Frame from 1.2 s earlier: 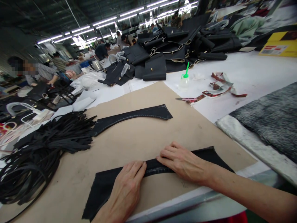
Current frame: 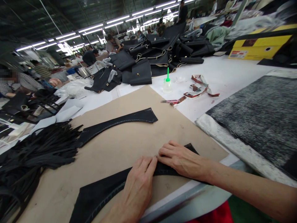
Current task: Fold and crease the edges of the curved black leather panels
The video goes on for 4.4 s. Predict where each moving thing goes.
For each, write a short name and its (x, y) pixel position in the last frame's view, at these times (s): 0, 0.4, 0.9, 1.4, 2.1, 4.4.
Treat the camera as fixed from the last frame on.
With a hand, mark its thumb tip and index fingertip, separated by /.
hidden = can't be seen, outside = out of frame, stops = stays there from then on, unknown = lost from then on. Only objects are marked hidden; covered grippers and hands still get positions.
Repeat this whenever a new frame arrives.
curved black leather panel: (142, 173) (139, 173) (138, 174) (139, 172) (139, 171) (153, 164)
left hand: (145, 170)/(156, 159) (149, 170)/(159, 156) (152, 169)/(163, 156) (158, 165)/(170, 152) (161, 164)/(173, 151) (82, 195)/(83, 185)
right hand: (163, 162)/(160, 163) (173, 153)/(169, 154) (183, 153)/(173, 152) (187, 149)/(179, 149) (191, 145)/(183, 146) unknown

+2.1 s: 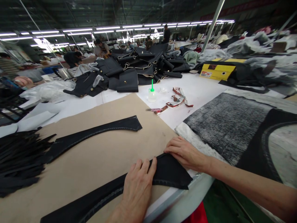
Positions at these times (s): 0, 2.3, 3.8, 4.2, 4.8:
curved black leather panel: (122, 183) (136, 174) (113, 127) stops
curved black leather panel: (260, 139) (260, 139) (260, 139) (260, 139) (275, 147)
left hand: (143, 173)/(155, 158) outside/(47, 211) unknown

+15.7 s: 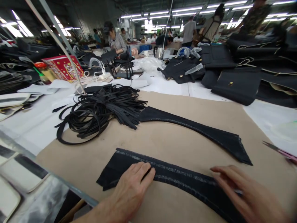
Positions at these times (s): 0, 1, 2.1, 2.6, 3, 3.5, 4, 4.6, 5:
curved black leather panel: (179, 177) (166, 173) (166, 173) (166, 172) (166, 173) (166, 173) (161, 170) (163, 173) (163, 175)
left hand: (147, 178)/(155, 171) (142, 181)/(155, 169) (140, 181)/(154, 169) (141, 182)/(154, 169) (140, 181)/(152, 170) (132, 164)/(138, 158) (120, 154)/(124, 154) (118, 149)/(120, 151) (116, 153)/(119, 156)
right hand: (205, 176)/(200, 169) (158, 161)/(157, 164) (157, 161)/(156, 163) (156, 163)/(150, 162) (159, 164)/(148, 161) (161, 166)/(146, 161) (158, 161)/(150, 152) (134, 153)/(132, 155) (132, 155)/(130, 153)

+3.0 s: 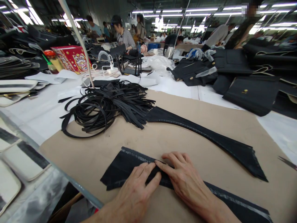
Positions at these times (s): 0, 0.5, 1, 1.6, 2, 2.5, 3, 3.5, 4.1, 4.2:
curved black leather panel: (175, 179) (176, 180) (171, 176) (172, 179) (172, 181) (173, 182) (177, 183) (182, 185) (187, 188) (188, 189)
left hand: (146, 184)/(160, 174) (139, 165)/(145, 160) (127, 154)/(130, 154) (124, 148)/(126, 150) (122, 152)/(125, 155) (124, 152)/(127, 157) (119, 162)/(125, 161) (124, 166)/(138, 160) (129, 169)/(143, 165) (132, 172)/(145, 168)
right hand: (167, 169)/(155, 164) (170, 171)/(154, 164) (168, 166)/(159, 155) (140, 154)/(138, 155) (138, 156)/(136, 154) (139, 158)/(134, 160) (141, 167)/(134, 166) (141, 167)/(135, 165) (163, 177)/(157, 173) (164, 179)/(158, 174)

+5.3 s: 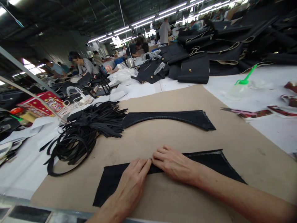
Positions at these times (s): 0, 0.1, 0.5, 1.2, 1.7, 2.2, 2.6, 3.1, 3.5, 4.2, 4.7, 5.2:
left hand: (137, 172)/(149, 161) (138, 174)/(151, 160) (144, 172)/(155, 160) (154, 167)/(165, 160) (160, 165)/(172, 155) (175, 157)/(184, 156) (172, 166)/(183, 157) (174, 167)/(187, 156) (178, 164)/(192, 156) (186, 163)/(201, 154) (188, 164)/(203, 154) (185, 168)/(191, 156)
right hand: (155, 165)/(155, 165) (156, 165)/(156, 165) (172, 159)/(173, 162) (180, 160)/(175, 159) (195, 156)/(187, 156) (193, 155)/(190, 158) (197, 157)/(190, 159) (214, 155)/(202, 156) (220, 156)/(207, 156) (224, 154)/(213, 152) (233, 159)/(216, 155) (232, 163)/(208, 155)

